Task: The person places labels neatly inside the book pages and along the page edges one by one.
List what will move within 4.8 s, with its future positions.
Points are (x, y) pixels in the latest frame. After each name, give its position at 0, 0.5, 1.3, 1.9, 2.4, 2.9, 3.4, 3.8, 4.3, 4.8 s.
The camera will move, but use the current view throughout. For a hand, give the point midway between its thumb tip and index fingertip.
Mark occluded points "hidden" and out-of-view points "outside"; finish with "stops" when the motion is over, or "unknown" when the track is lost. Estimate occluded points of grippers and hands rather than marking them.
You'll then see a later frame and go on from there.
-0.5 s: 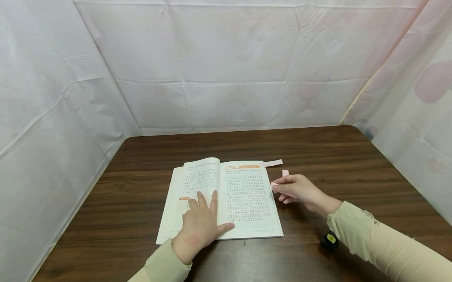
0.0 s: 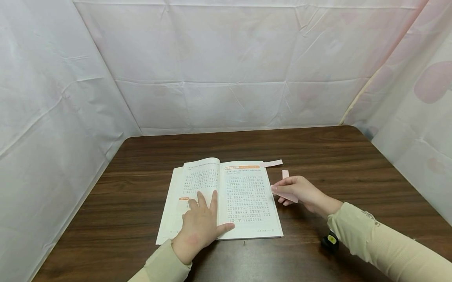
pink sticky label strip: (285, 196) (284, 201) (284, 210) (282, 215) (281, 218) (279, 219) (278, 219) stops
right hand: (272, 192) (271, 199) (272, 208) (270, 215) (269, 217) (267, 219) (266, 219) (267, 217) (267, 218) (271, 218)

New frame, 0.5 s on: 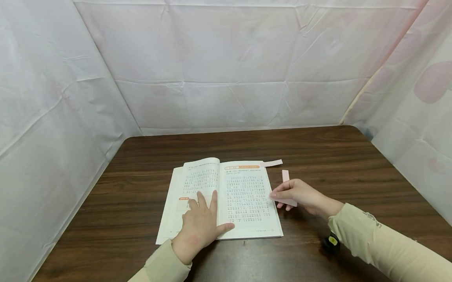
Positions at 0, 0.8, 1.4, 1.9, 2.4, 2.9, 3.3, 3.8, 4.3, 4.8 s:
pink sticky label strip: (284, 201) (284, 210) (282, 215) (281, 218) (279, 219) (278, 219) (277, 219) (277, 219) (275, 218) (279, 217)
right hand: (271, 199) (272, 208) (270, 214) (269, 217) (267, 218) (266, 219) (267, 217) (267, 218) (271, 218) (278, 207)

